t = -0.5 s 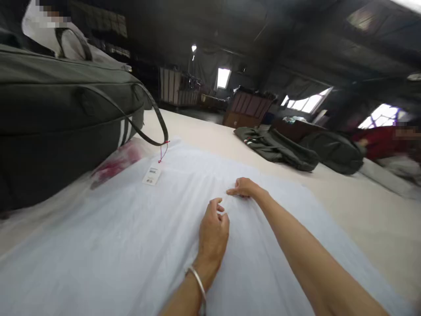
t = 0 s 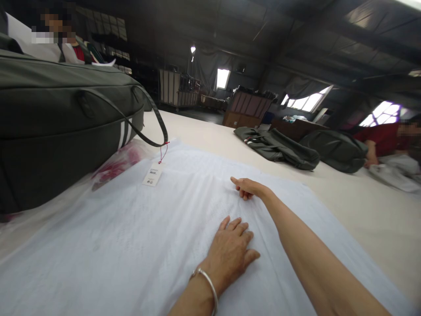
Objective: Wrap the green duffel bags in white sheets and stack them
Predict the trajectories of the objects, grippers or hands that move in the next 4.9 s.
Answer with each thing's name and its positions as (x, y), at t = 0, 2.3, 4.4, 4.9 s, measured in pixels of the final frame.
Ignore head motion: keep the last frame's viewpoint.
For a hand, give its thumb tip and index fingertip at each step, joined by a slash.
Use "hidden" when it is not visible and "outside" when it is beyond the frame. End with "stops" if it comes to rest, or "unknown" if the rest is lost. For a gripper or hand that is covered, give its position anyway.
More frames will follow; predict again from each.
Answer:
white wrapping sheet: (191, 241) outside outside outside

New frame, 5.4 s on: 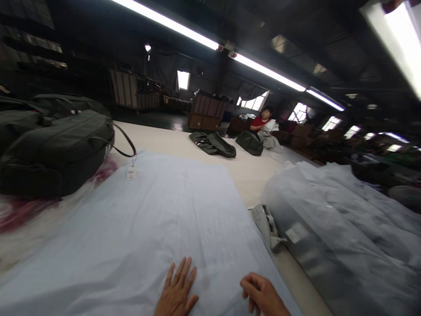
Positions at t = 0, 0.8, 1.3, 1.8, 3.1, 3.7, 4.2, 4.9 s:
white wrapping sheet: (168, 246) (168, 246) (168, 246) (168, 246) (168, 246) (168, 246) (165, 311) (166, 313)
left hand: (195, 294)/(199, 270) (197, 296)/(200, 268) (197, 299)/(200, 270) (198, 299)/(200, 270) (196, 288)/(198, 271) (198, 291)/(199, 273) outside unknown
right hand: (249, 274)/(251, 283) (283, 237)/(282, 239) (294, 244)/(293, 244) unknown

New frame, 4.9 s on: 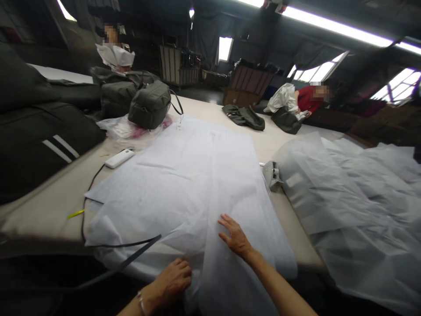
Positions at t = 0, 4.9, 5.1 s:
right hand: (221, 234)/(218, 221) (209, 180)/(215, 177) (214, 171)/(217, 173)

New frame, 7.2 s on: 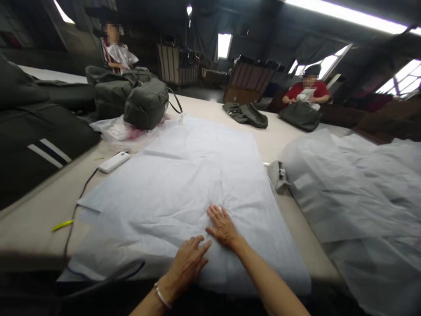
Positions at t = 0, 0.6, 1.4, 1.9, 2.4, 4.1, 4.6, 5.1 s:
right hand: (207, 229)/(207, 210) (290, 180)/(289, 183) (291, 183)/(292, 184) (263, 202)/(263, 202) (204, 279)/(205, 274) (287, 179)/(288, 182) unknown

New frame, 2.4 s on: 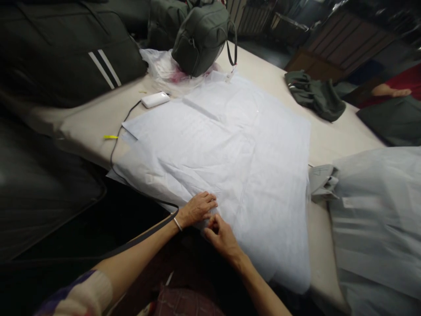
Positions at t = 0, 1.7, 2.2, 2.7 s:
right hand: (207, 231)/(210, 228) (333, 189)/(333, 193) unknown

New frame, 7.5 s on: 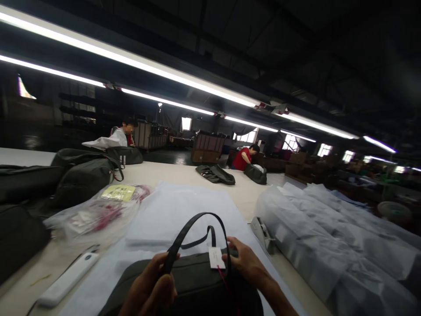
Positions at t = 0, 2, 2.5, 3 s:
green duffel bag with hang tag: (187, 288) outside outside (178, 312)
left hand: (169, 269)/(177, 254) (88, 303)/outside (137, 270)/(135, 258) (192, 275)/(208, 281)

